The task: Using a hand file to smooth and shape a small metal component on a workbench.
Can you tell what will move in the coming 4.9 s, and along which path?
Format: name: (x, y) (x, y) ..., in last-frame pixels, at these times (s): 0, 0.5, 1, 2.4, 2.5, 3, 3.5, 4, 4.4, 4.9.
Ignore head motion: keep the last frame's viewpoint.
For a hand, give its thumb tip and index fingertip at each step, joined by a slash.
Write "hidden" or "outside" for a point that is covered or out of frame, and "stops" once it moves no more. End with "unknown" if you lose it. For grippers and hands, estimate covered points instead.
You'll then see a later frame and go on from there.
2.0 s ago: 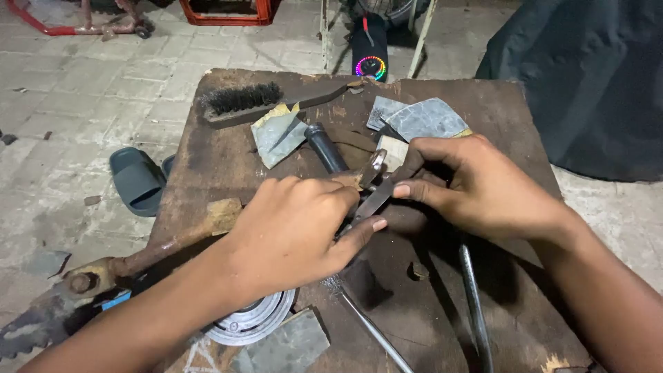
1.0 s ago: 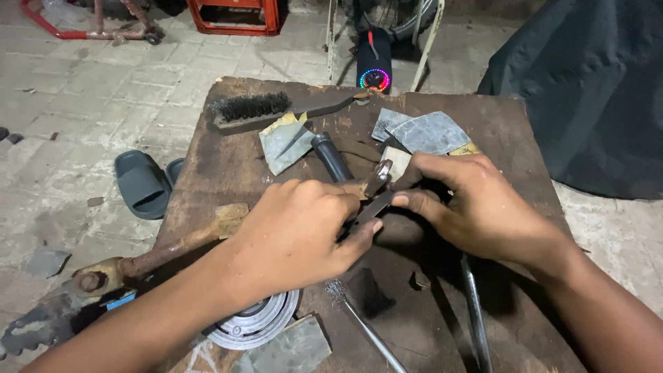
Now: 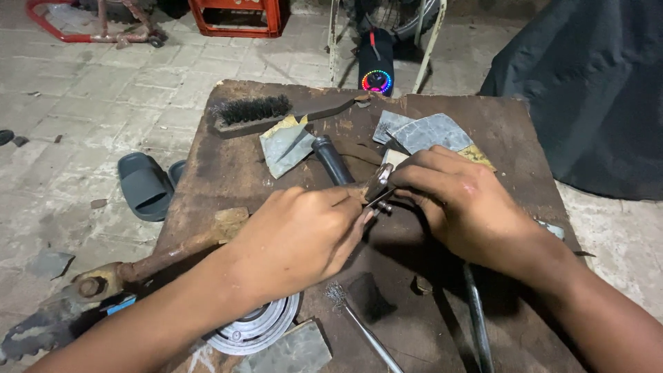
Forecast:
dark flat abrasive strip (file): (381, 197) (383, 196) (381, 194) (385, 210) (385, 208) (381, 203) (385, 192) (386, 201) (381, 201) (381, 202)
left hand: (369, 218)/(350, 218) (368, 224)/(347, 221) (368, 217)/(346, 220) (358, 241)/(331, 246) (361, 239)/(329, 245) (362, 235)/(332, 236) (369, 208)/(348, 212) (370, 220)/(345, 224) (365, 215)/(348, 215) (364, 223)/(346, 214)
right hand: (403, 189)/(393, 187) (419, 185)/(394, 181) (399, 188)/(392, 183) (410, 200)/(413, 210) (407, 197)/(396, 198) (403, 192)/(397, 190) (407, 184)/(397, 181) (411, 195)/(396, 189) (408, 196)/(400, 190) (408, 193)/(402, 193)

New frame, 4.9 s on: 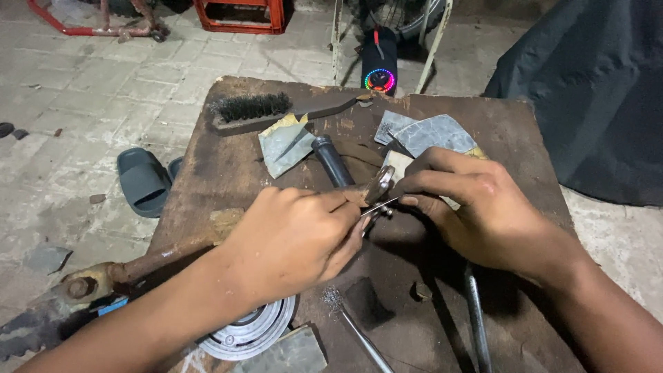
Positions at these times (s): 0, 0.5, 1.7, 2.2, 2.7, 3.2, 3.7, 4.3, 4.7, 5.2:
dark flat abrasive strip (file): (381, 206) (380, 208) (380, 207) (376, 208) (375, 210) (388, 202) (385, 200) (381, 203) (390, 205) (421, 197)
left hand: (363, 228)/(346, 217) (357, 234)/(328, 236) (359, 239)/(328, 237) (356, 245)/(322, 237) (324, 237)/(325, 244) (362, 223)/(346, 231) (378, 207)/(362, 214) (374, 211)/(351, 228) (384, 228)/(360, 231) (389, 244)/(404, 223)
right hand: (410, 197)/(403, 197) (407, 200)/(395, 195) (403, 200)/(395, 193) (403, 201)/(390, 196) (402, 204)/(394, 196) (411, 195)/(409, 186) (411, 206)/(391, 192) (402, 198)/(389, 194) (417, 193)/(403, 183) (423, 196)/(422, 179)

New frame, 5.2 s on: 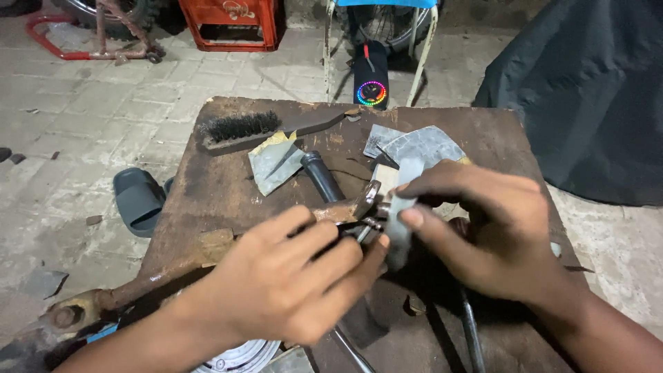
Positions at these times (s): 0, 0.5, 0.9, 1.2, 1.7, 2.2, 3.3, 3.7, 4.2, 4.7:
dark flat abrasive strip (file): (402, 212) (406, 204) (403, 205) (410, 207) (409, 211) (399, 206) (388, 198) (387, 201) (366, 203) (368, 209)
left hand: (370, 262)/(385, 240) (350, 243)/(336, 200) (349, 242)/(329, 213) (348, 245)/(331, 210) (350, 244)/(331, 206) (350, 245)/(331, 214) (348, 241)/(328, 217) (355, 243)/(335, 209) (327, 195)/(336, 189) (312, 209)/(337, 193)
right hand: (403, 212)/(402, 195) (421, 203)/(394, 204) (427, 200)/(398, 206) (421, 208)/(404, 206) (428, 216)/(403, 210) (424, 213)/(391, 202) (389, 211)/(384, 200) (389, 209)/(380, 209) (383, 225)/(382, 203) (386, 228)/(390, 217)

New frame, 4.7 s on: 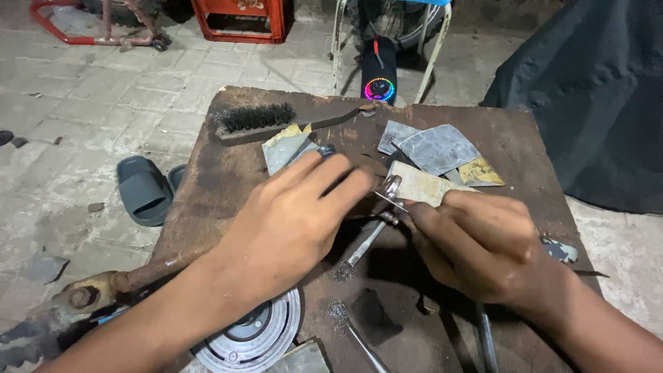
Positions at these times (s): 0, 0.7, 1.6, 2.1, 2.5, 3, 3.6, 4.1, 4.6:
left hand: (334, 201)/(361, 185) (314, 214)/(366, 189) (315, 215)/(364, 199) (325, 207)/(366, 192) (329, 209)/(366, 194) (309, 218)/(365, 200) (314, 218)/(368, 197) (318, 218)/(370, 201) (326, 210)/(363, 187)
right hand: (412, 223)/(417, 211) (399, 227)/(408, 220) (409, 231)/(415, 223) (412, 229)/(419, 221) (413, 233)/(416, 218) (407, 233)/(423, 243) (416, 227)/(417, 222) (416, 227)/(421, 225) (417, 232)/(414, 215)

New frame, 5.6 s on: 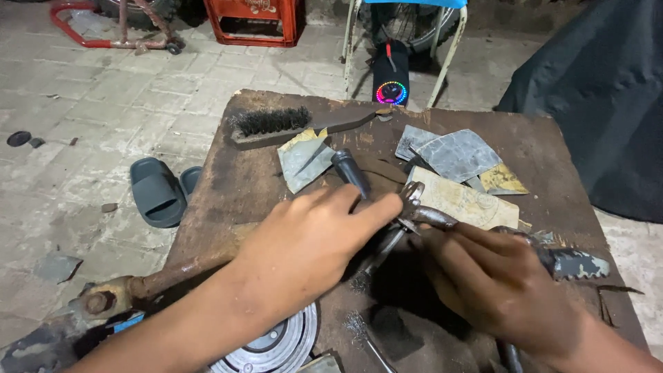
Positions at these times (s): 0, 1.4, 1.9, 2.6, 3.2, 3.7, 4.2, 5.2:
dark flat abrasive strip (file): (410, 227) (418, 221) (413, 227) (416, 222) (477, 200) (473, 227) (432, 222) (417, 224)
left hand: (334, 232)/(382, 207) (331, 230)/(383, 206) (327, 229)/(378, 208) (333, 227)/(377, 202) (400, 208)/(365, 214) (389, 239)/(360, 214) (387, 238)/(370, 216) (378, 235)/(363, 220)
right hand: (420, 261)/(422, 235) (440, 247)/(440, 228) (426, 249)/(427, 240) (433, 248)/(434, 228) (482, 234)/(505, 217) (477, 237)/(483, 212) (437, 241)/(434, 215) (427, 250)/(428, 221)

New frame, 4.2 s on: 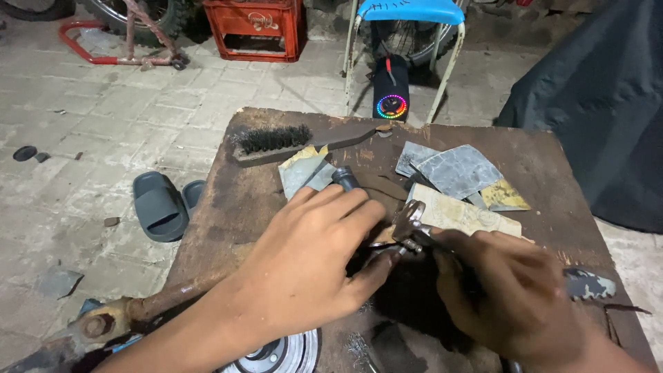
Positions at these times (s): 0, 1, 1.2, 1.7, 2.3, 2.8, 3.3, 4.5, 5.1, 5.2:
dark flat abrasive strip (file): (435, 240) (420, 242) (422, 243) (426, 237) (413, 246) (425, 239) (424, 237) (413, 228) stops
left hand: (390, 257)/(373, 235) (381, 254)/(366, 238) (377, 252)/(366, 238) (378, 251)/(363, 242) (379, 249)/(365, 243) (379, 249)/(361, 248) (378, 248)/(361, 246) (396, 228)/(365, 231) (385, 224)/(372, 219) (384, 222)/(371, 221)
right hand: (441, 260)/(437, 234) (431, 269)/(431, 241) (433, 267)/(431, 239) (438, 265)/(439, 241) (429, 268)/(428, 242) (437, 266)/(439, 243) (437, 263)/(440, 240) (431, 246)/(473, 278) (423, 249)/(456, 279) (425, 248)/(454, 276)

